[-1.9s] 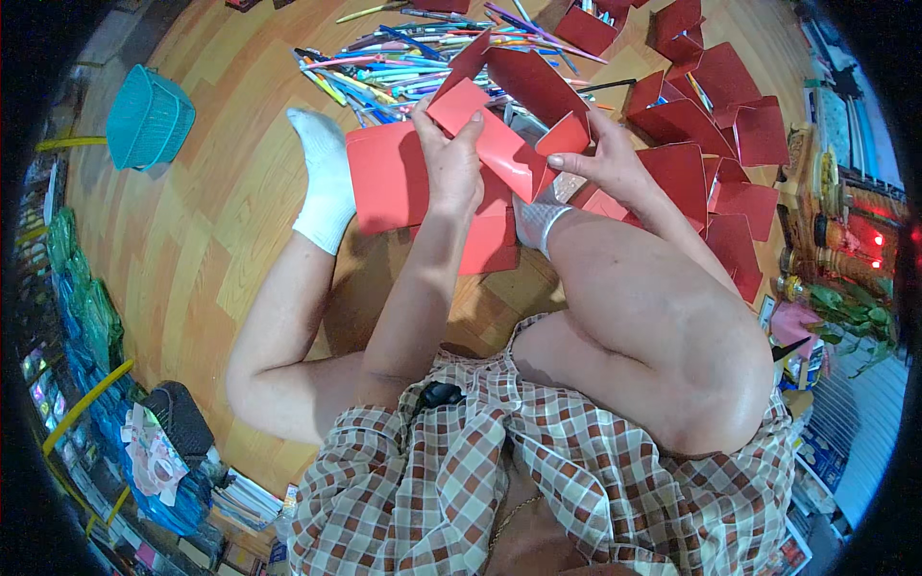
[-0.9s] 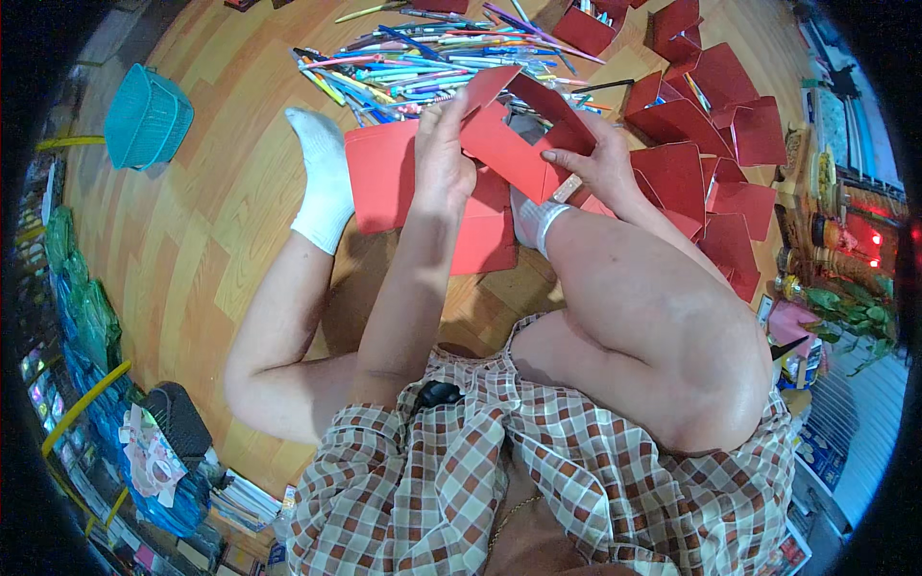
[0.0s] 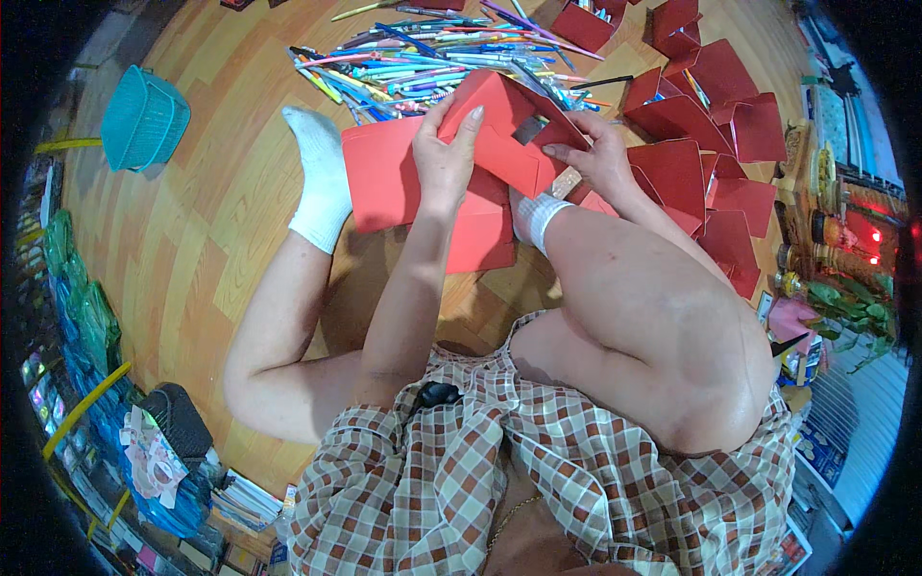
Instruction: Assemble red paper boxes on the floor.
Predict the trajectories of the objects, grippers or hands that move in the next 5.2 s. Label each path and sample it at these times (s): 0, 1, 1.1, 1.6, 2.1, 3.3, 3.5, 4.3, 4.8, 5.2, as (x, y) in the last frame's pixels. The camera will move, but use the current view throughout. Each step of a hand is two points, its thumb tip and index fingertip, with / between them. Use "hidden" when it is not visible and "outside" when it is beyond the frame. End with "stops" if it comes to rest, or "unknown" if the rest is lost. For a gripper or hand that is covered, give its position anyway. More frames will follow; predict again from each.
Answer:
red paper box: (510, 130) (499, 125) (498, 126) (497, 127) (507, 126) (504, 128) (502, 127) (506, 104) (468, 116) (642, 220)
left hand: (483, 112)/(455, 96) (470, 96)/(450, 97) (474, 99)/(444, 100) (474, 101)/(444, 104) (496, 107)/(452, 100) (498, 137)/(441, 105) (496, 135)/(437, 104) (402, 107)/(431, 85) (331, 134)/(371, 107) (268, 188)/(288, 161)
right hand: (546, 153)/(554, 117) (536, 143)/(530, 96) (538, 145)/(525, 101) (529, 156)/(516, 112) (529, 142)/(541, 97) (522, 138)/(539, 89) (522, 138)/(539, 89) (579, 87)/(581, 53) (588, 95)/(572, 79) (826, 183)/(822, 169)

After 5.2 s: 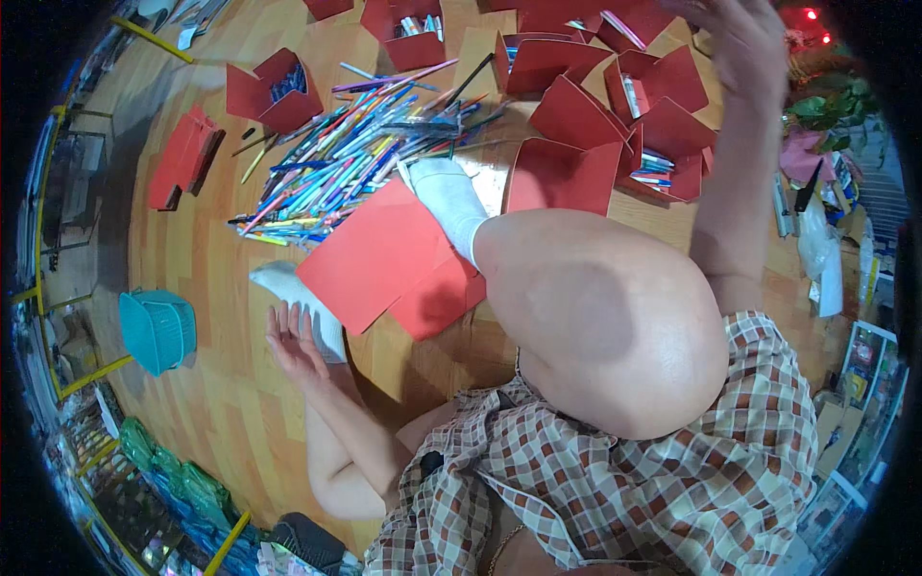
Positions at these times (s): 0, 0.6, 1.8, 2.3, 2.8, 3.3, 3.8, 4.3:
red paper box: (556, 179) (771, 198) (619, 228) stops
red paper box: (386, 259) (386, 259) (386, 259) (386, 259) (386, 259) (386, 259) (397, 306) (281, 217)
stack of flat red box blanks: (403, 269) (403, 269) (403, 269) (403, 269) (403, 269) (403, 269) (400, 310) (282, 224)
left hand: (264, 338)/(271, 308) (260, 327)/(262, 319) (247, 354)/(247, 345) (207, 265)/(201, 245) (305, 236)/(291, 210) (359, 286)/(322, 243) (349, 293)/(346, 278) (224, 222)/(223, 210)
right hand: outside (800, 211)/(803, 202) (659, 212)/(669, 196) (701, 246)/(703, 244) (680, 312)/(698, 319) (671, 310)/(686, 322) (653, 318)/(671, 326) (657, 331)/(675, 337)

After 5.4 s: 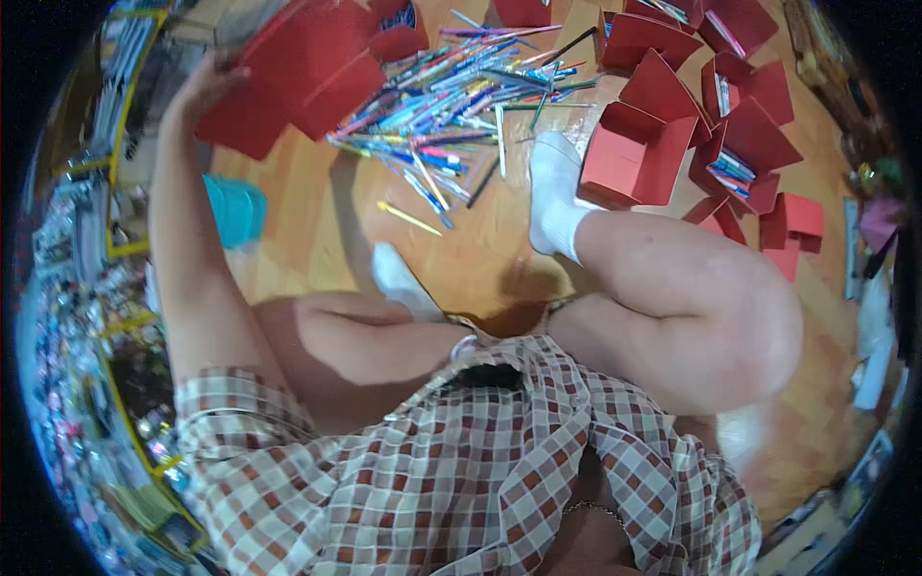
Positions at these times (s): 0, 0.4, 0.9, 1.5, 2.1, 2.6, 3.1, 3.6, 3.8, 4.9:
red paper box: (295, 72) (305, 107) (303, 102) (358, 132) (389, 97) (435, 102) (420, 135) (430, 123) (442, 80) (434, 121)
stack of flat red box blanks: (295, 79) (288, 135) (275, 118) (407, 144) (425, 209) stops
left hand: (248, 74)/(254, 60) (256, 77)/(256, 67) (301, 83)/(318, 65) (371, 123)/(379, 106) (359, 103)/(375, 98) (377, 82)/(378, 51) (436, 132)/(441, 115) (440, 155)/(422, 120) (425, 148)/(403, 109) (347, 92)/(361, 81)
right hand: (564, 146)/(562, 138) (683, 209)/(670, 207) outside (474, 97)/(477, 110) (480, 44)/(490, 59) (469, 48)/(472, 47) (456, 79)/(461, 93) (469, 72)/(474, 84) (492, 35)/(490, 42) (494, 16)/(478, 17)

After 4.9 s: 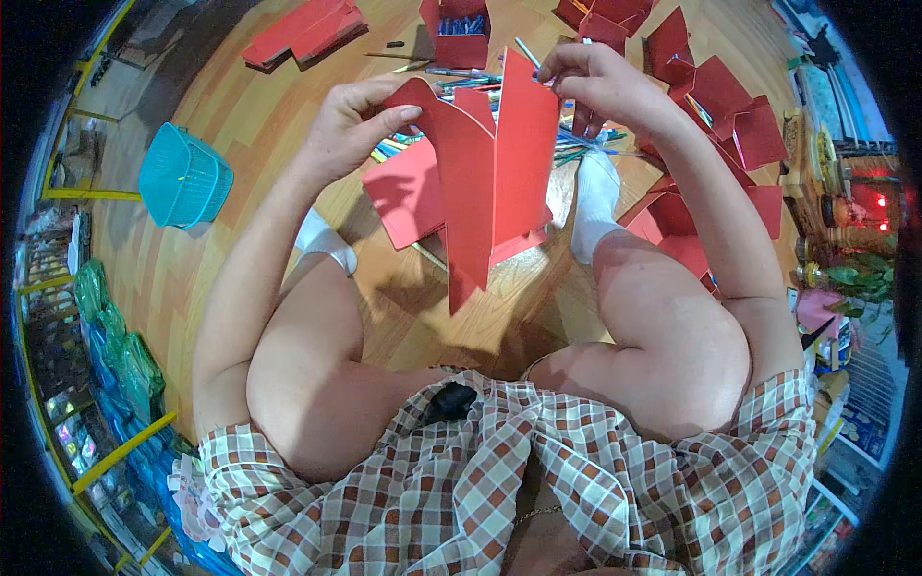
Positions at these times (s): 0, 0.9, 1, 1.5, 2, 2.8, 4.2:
red paper box: (487, 166) (409, 177) (436, 143) (468, 66) (516, 109) (477, 114) (480, 148)
left hand: (413, 107)/(425, 100) (442, 144)/(462, 114) (415, 101)/(431, 76) (356, 37)/(397, 54) (449, 99)/(477, 109) (416, 114)/(424, 118) (469, 136)/(444, 116)
right hand: (565, 87)/(545, 79) (533, 165)/(515, 161) (539, 130)/(520, 125) (537, 78)/(528, 71) (559, 43)/(550, 42) (523, 107)/(521, 102) (534, 127)/(517, 86)

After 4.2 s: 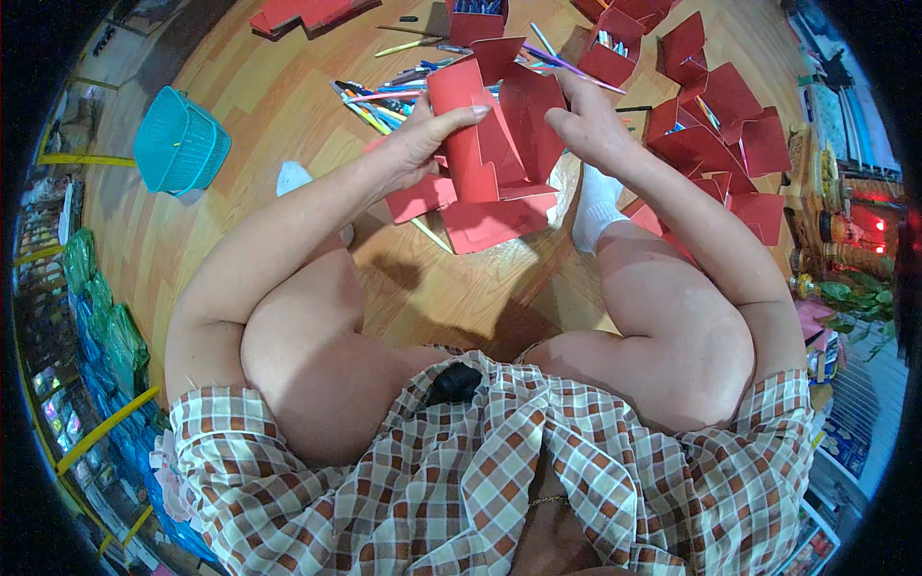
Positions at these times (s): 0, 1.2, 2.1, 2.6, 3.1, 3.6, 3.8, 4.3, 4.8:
red paper box: (497, 127) (473, 85) (492, 82) (489, 115) (504, 127) (502, 122) (503, 130) (487, 164) (495, 150)
left hand: (490, 112)/(462, 93) (463, 67)/(450, 68) (411, 13)/(462, 38) (435, 59)/(451, 68) (468, 105)/(465, 97) (465, 106)/(465, 99) (464, 102)/(466, 95) (463, 109)/(456, 98) (473, 102)/(466, 86)
right hand: (554, 111)/(540, 70) (502, 130)/(514, 73) (529, 107)/(530, 84) (547, 116)/(550, 109) (552, 114)/(559, 108) (553, 100)/(555, 78) (541, 122)/(535, 73) (528, 207)/(497, 121) (518, 162)/(500, 118)

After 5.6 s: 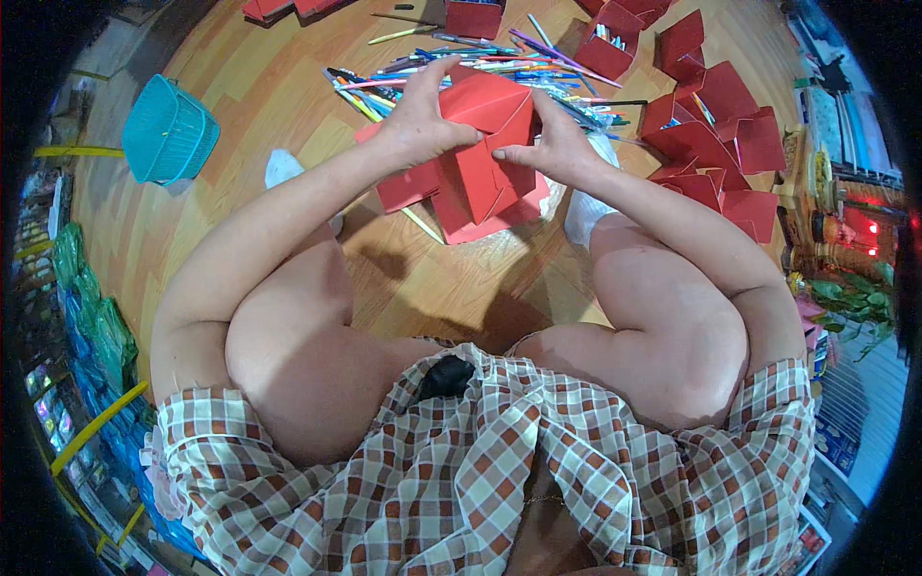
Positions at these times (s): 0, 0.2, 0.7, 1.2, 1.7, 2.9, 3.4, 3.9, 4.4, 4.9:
red paper box: (487, 141) (483, 133) (484, 124) (484, 118) (481, 113) (471, 108) (460, 81) (491, 36) (594, 48) (670, 98)
left hand: (476, 135)/(456, 59) (479, 122)/(433, 63) (464, 120)/(406, 59) (466, 116)/(407, 57) (472, 97)/(406, 58) (464, 76)/(427, 72) (437, 34)/(424, 26) (481, 131)/(522, 132) (449, 145)/(502, 96) (414, 143)/(441, 82)
right hand: (498, 152)/(514, 90) (496, 140)/(513, 86) (496, 127)/(518, 77) (495, 120)/(515, 77) (490, 114)/(510, 70) (502, 98)/(510, 64) (505, 71)/(503, 41) (564, 48)/(554, 56) (635, 66)/(625, 66) (714, 118)/(711, 125)

